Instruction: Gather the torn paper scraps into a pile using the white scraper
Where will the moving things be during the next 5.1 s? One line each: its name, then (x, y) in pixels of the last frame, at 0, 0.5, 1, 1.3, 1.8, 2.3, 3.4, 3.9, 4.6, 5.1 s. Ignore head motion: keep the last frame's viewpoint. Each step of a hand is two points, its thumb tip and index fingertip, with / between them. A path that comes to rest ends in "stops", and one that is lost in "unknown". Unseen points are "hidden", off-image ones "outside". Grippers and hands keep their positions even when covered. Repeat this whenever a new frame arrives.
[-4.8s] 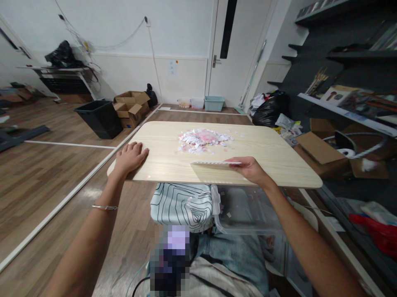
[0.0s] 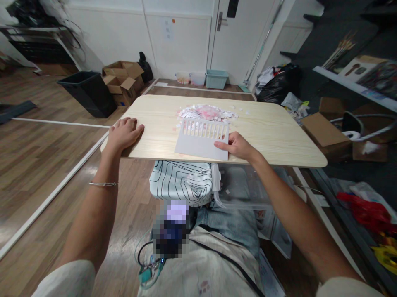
white slotted plastic scraper: (202, 139) (202, 149) (204, 136) (204, 141) (226, 118) (240, 115) (242, 121) (240, 123) (232, 133) (234, 143)
right hand: (210, 146)/(215, 151) (210, 154)/(216, 156) (211, 142)/(213, 148) (211, 149)/(216, 151) (232, 116)/(228, 120) (251, 111)/(245, 118) (253, 113)/(253, 120) (251, 115)/(251, 121) (241, 134)/(242, 132) (239, 138)/(242, 139)

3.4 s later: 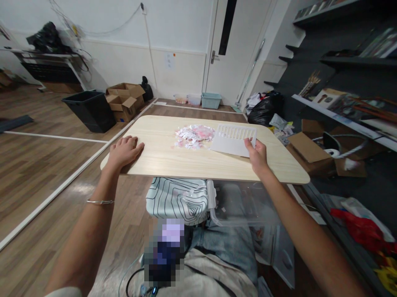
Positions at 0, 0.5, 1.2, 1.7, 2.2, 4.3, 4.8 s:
white slotted plastic scraper: (233, 141) (232, 143) (225, 152) (226, 161) (239, 155) (239, 156) (238, 160)
right hand: (241, 135)/(243, 140) (241, 136)/(241, 141) (231, 153)/(233, 151) (230, 157)/(234, 157) (250, 148)/(243, 153) (243, 142)/(245, 152) (243, 150)/(244, 157)

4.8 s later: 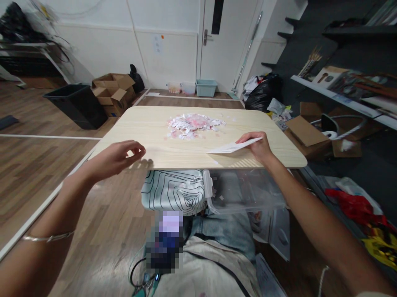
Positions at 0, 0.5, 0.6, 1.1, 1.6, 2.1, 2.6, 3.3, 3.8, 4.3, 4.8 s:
white slotted plastic scraper: (233, 147) (240, 153) (241, 154) (245, 155) (236, 141) (233, 134) (233, 134) (228, 139) (228, 138) (232, 139) (227, 141)
left hand: (143, 154)/(142, 155) (149, 139)/(150, 135) stops
right hand: (238, 136)/(240, 143) (245, 140)/(246, 148) (248, 135)/(247, 147) (249, 143)/(251, 149) (242, 142)/(246, 138) (238, 137)/(242, 136) (237, 138)/(241, 137) (233, 141)/(234, 141) (236, 140)/(235, 139) (241, 138)/(239, 137) (238, 142)/(234, 143)

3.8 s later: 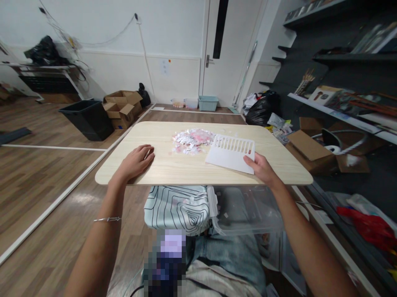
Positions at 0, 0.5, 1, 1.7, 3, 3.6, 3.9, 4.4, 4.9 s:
white slotted plastic scraper: (231, 153) (235, 155) (230, 157) (228, 160) (226, 161) (223, 156) (221, 164) stops
right hand: (239, 156)/(238, 155) (244, 154)/(241, 152) (241, 158)/(237, 158) (239, 161)/(234, 161) (235, 161)/(237, 165) (233, 164)/(231, 164) (231, 167)/(227, 167) stops

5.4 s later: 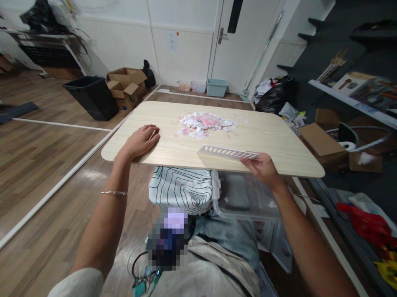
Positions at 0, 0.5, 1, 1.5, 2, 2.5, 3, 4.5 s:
white slotted plastic scraper: (227, 154) (226, 160) (227, 157) (227, 155) (231, 156) (244, 139) (246, 138) (234, 146)
left hand: (159, 135)/(160, 133) (160, 135)/(160, 133) (159, 135)/(160, 133) (160, 136)/(160, 131) (161, 135)/(162, 130) (161, 139)/(160, 132) (160, 145)/(164, 137) (161, 142)/(160, 134)
right hand: (235, 158)/(233, 160) (239, 161)/(235, 163) (238, 158)/(236, 162) (239, 157)/(235, 160) (243, 157)/(242, 161) (258, 140)/(254, 141) (252, 142)/(255, 154) (250, 150)/(246, 161)

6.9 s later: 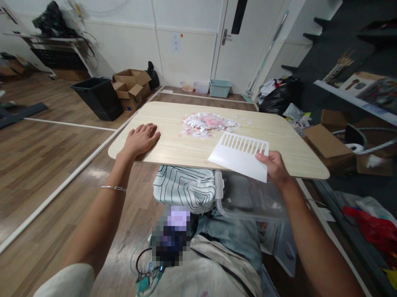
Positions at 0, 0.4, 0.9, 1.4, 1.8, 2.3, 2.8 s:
white slotted plastic scraper: (240, 154) (236, 159) (235, 163) (250, 134) (251, 132) (241, 144) (238, 149)
right hand: (247, 154)/(257, 164) (242, 160)/(255, 171) (241, 160)/(257, 171) (264, 144)/(255, 149) (264, 143)/(256, 141) (249, 148)/(246, 149) (247, 152)/(242, 153)

